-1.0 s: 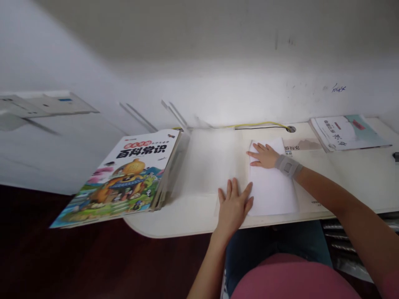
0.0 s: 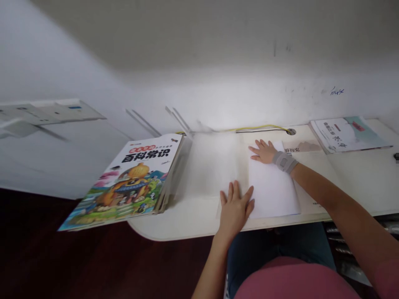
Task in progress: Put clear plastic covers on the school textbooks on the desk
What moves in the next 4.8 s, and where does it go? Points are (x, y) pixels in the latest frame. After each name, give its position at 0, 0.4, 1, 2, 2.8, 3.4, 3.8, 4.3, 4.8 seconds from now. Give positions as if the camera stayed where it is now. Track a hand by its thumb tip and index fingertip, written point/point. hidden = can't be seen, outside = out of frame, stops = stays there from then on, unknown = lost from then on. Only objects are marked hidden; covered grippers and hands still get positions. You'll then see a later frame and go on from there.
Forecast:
left hand: (250, 201)/(251, 188) (249, 200)/(249, 187) (220, 197)/(212, 186) (220, 195)/(211, 184) (217, 197)/(212, 189) (221, 198)/(214, 187) (219, 197)/(214, 189) (222, 198)/(216, 188) (222, 198)/(218, 189)
right hand: (252, 157)/(250, 148) (258, 168)/(257, 156) (281, 197)/(280, 171) (277, 159)/(275, 147) (263, 155)/(266, 142) (267, 163)/(267, 146) (271, 186)/(268, 166) (270, 200)/(267, 176) (285, 214)/(274, 211)

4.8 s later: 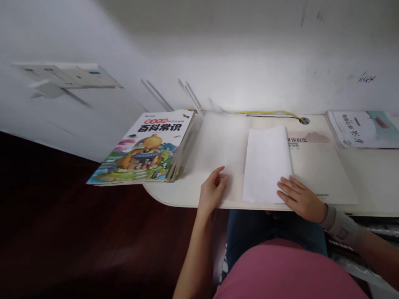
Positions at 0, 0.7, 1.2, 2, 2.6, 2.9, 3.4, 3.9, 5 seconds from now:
pink history textbook: (294, 164) (289, 167) (289, 168) (284, 171) (285, 170) (284, 170) stops
left hand: (227, 177)/(224, 168) (227, 177)/(224, 169) (226, 177)/(223, 168) (222, 176)/(219, 169) (221, 176)/(218, 169) (223, 176)/(220, 169) (219, 177)/(216, 170) (220, 176)/(217, 169) (218, 183)/(214, 173)
right hand: (286, 200)/(276, 196) (273, 208)/(264, 203) (276, 126)/(276, 129) (268, 135)/(266, 135) (268, 130)/(267, 128) (268, 147)/(275, 136) (265, 153)/(271, 140) (262, 174)/(269, 155) (258, 207)/(251, 206)

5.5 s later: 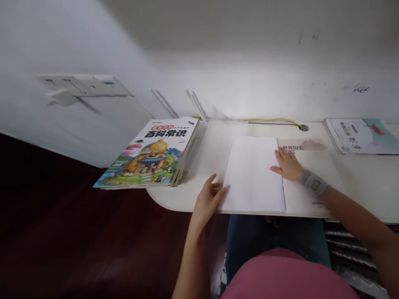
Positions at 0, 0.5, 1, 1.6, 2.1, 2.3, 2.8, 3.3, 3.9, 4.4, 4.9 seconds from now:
pink history textbook: (282, 174) (310, 181) (309, 179) (316, 190) (314, 189) (311, 192) (292, 177) (293, 169) stops
clear plastic book cover: (276, 176) (294, 177) (309, 179) (317, 188) (314, 189) (311, 192) (292, 177) (293, 169) stops
left hand: (227, 188)/(217, 175) (298, 174)/(291, 149) (309, 177)/(300, 159) (316, 171)/(312, 160) (317, 156)/(310, 157) (307, 156)/(306, 155) (283, 143)/(283, 141) (299, 155)/(288, 145) (281, 151)/(274, 143) (298, 162)/(291, 151) unknown
right hand: (269, 168)/(275, 152) (288, 236)/(282, 203) (342, 189)/(337, 179) (360, 167)/(359, 162) (360, 168)/(362, 155) (351, 175)/(354, 162) (319, 149)/(312, 140) (315, 143)/(311, 135) (289, 155)/(291, 147) (308, 152)/(312, 143) (280, 164)/(275, 160)

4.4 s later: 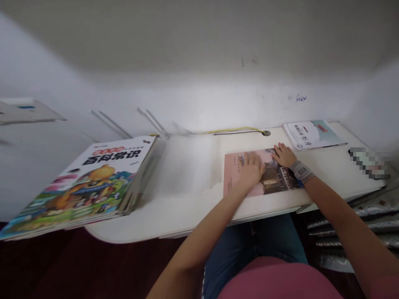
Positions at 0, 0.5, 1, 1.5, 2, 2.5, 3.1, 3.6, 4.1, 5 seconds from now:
right hand: (273, 154)/(275, 146) (246, 169)/(242, 166) (255, 160)/(251, 155) (271, 155)/(266, 150) (272, 153)/(269, 150) (272, 151)/(271, 146) (281, 144)/(279, 143) (283, 143)/(282, 142) (282, 141)/(283, 144) (274, 153)/(274, 150)

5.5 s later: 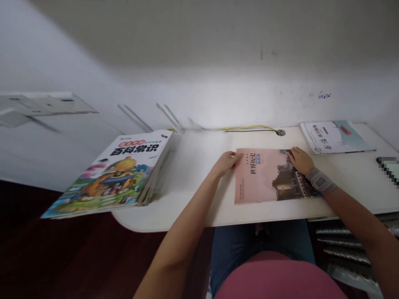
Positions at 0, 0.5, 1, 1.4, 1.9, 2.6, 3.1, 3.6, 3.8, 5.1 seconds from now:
pink history textbook: (274, 175) (273, 172) (269, 172) (321, 149) (331, 135) stops
clear plastic book cover: (274, 175) (273, 172) (269, 172) (321, 149) (331, 135) stops
clear plastic book cover: (197, 159) (197, 159) (197, 159) (197, 159) (197, 159) (197, 159) (197, 159) (195, 162) (195, 161) (260, 180)
left hand: (243, 157)/(239, 160) (242, 182)/(242, 180) (241, 176)/(240, 168) (284, 147)/(283, 140) (316, 139)/(314, 131) (286, 148)/(289, 148) (215, 177)/(210, 167) (207, 178)/(207, 182) (200, 174)/(201, 181) (204, 196)/(203, 190)
right hand: (289, 155)/(289, 151) (289, 155)/(288, 152) (298, 152)/(296, 147) (392, 200)/(397, 191) (326, 186)/(323, 180) (324, 188)/(320, 184) (276, 186)/(273, 182) (274, 190)/(271, 187) (273, 190)/(269, 186) (306, 198)/(301, 189)

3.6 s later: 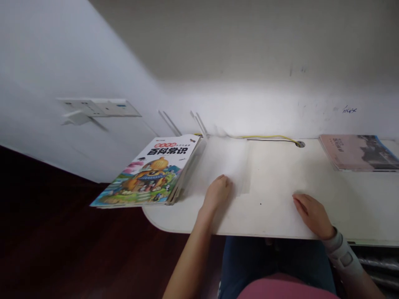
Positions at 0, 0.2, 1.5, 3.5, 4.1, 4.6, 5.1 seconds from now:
clear plastic book cover: (221, 166) (221, 166) (280, 190) (257, 189) stops
colorful cartoon encyclopedia book: (152, 170) (152, 170) (152, 170) hidden (276, 183) (260, 186) (247, 186)
left hand: (229, 183)/(229, 187) (224, 179)/(224, 185) (226, 201)/(224, 194) unknown
right hand: (296, 202)/(292, 198) (295, 202)/(290, 197) (330, 215)/(323, 204) (289, 218)/(286, 207) (299, 220)/(293, 208) (299, 220)/(293, 206) (296, 221)/(291, 206)

